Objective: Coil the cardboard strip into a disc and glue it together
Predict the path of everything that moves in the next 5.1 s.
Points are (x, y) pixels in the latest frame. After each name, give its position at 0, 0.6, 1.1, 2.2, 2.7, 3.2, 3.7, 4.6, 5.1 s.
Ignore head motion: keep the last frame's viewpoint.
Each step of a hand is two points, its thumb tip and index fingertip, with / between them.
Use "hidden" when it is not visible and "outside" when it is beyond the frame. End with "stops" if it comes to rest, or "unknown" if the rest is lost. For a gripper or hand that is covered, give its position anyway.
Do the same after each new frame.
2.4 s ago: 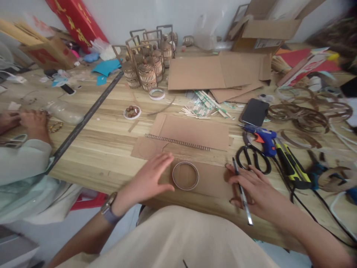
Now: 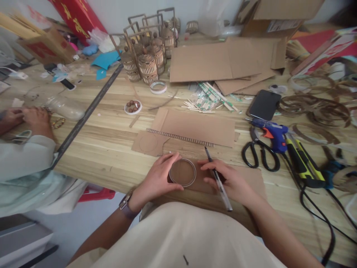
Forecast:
black and clear pen: (218, 179) (216, 184) (215, 184) (213, 182) (212, 182) (212, 181) (212, 182) (213, 181) (205, 179)
left hand: (185, 190)/(181, 154) (187, 188)/(188, 161) (189, 190)/(189, 161) (185, 190)/(178, 148) (185, 189)/(177, 148) (181, 189)/(179, 150) (179, 187)/(179, 149) (170, 172)/(175, 165) (174, 177)/(175, 159)
right hand: (205, 177)/(201, 172) (202, 179)/(197, 177) (202, 178)/(197, 178) (200, 179)/(196, 178) (200, 178)/(196, 177) (200, 178)/(196, 177) (200, 177)/(196, 177) (203, 180)/(198, 177) (196, 180)/(191, 175)

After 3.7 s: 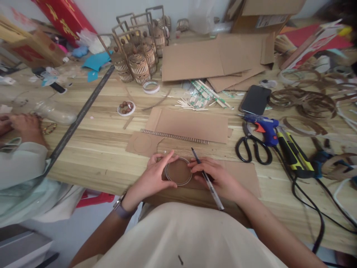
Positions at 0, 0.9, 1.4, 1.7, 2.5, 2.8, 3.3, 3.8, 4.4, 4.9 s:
black and clear pen: (207, 179) (208, 178) (200, 176) stops
left hand: (176, 186)/(174, 148) (165, 171)/(171, 165) (170, 177)/(170, 158) (172, 184)/(171, 155) (174, 183)/(173, 155) (173, 182)/(173, 155) (176, 181)/(174, 154) (177, 183)/(174, 153) stops
right hand: (195, 175)/(191, 174) (198, 177)/(193, 175) (191, 177)/(186, 173) stops

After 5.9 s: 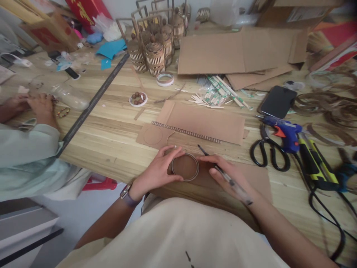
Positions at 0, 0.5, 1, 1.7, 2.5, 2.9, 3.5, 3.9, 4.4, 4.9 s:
black and clear pen: (225, 175) (212, 165) (201, 162) (216, 165) (205, 175) (204, 174) (217, 180) (217, 179) (206, 167) (204, 171)
right hand: (208, 170)/(198, 163) (195, 164)/(193, 165) (188, 164)/(186, 166) (197, 161)/(194, 163) (188, 172)/(185, 174) (188, 172)/(185, 173) (204, 171)/(196, 169) (205, 170)/(197, 168) (193, 166)/(190, 166) (192, 170)/(190, 171)

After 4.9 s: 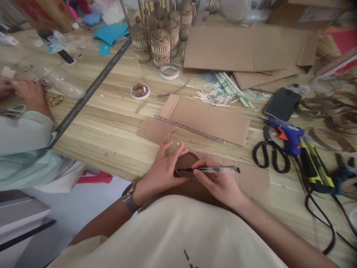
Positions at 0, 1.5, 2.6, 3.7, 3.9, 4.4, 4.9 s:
black and clear pen: (208, 170) (206, 155) (199, 144) (215, 168) (216, 185) (215, 176) (219, 179)
right hand: (196, 169)/(193, 170) (197, 161)/(198, 168) (197, 151)/(199, 158) (201, 164)/(196, 163) (205, 168)/(202, 171) (200, 171)/(195, 172) (207, 166)/(202, 169)

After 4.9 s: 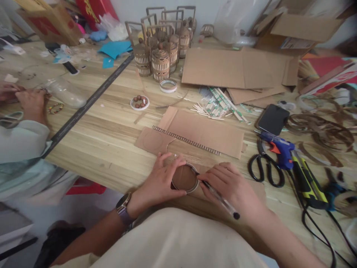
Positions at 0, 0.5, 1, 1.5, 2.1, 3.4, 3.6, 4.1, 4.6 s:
black and clear pen: (216, 194) (213, 189) (204, 180) (210, 187) (200, 194) (200, 181) (204, 181) (198, 170) (194, 156)
right hand: (203, 180)/(198, 182) (199, 180)/(194, 180) (193, 177)/(189, 177) (198, 180)/(193, 179) (191, 188)/(186, 187) (192, 178)/(191, 185) (196, 178)/(195, 185) (191, 172)/(194, 180) (191, 161)/(194, 168)

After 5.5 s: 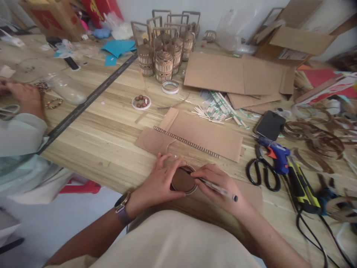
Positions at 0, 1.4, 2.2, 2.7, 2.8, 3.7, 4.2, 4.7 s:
thin white tape ring: (184, 180) (217, 134) (225, 133) (225, 133) (225, 133) (225, 133) (225, 133) hidden
black and clear pen: (211, 185) (235, 140) (249, 134) stops
wide cardboard strip: (214, 194) (214, 194) (224, 188) (254, 166) (251, 163) (208, 136) (212, 131) (219, 141)
black-handled scissors: (261, 168) (261, 168) (261, 168) (261, 168) (261, 168) (269, 174) (253, 201) (245, 199)
left hand: (186, 197)/(186, 158) (179, 199)/(186, 161) (173, 191)/(185, 161) (194, 181)/(193, 151) (197, 182)/(190, 150) (192, 159)/(190, 152) (196, 159)/(192, 147) (201, 164)/(199, 154)
right hand: (196, 180)/(191, 179) (225, 146)/(220, 146) (252, 144)/(246, 129) (247, 172)/(235, 182) (240, 170)/(232, 178) (269, 182)/(277, 176) (241, 202)/(232, 180) (232, 197)/(212, 185)

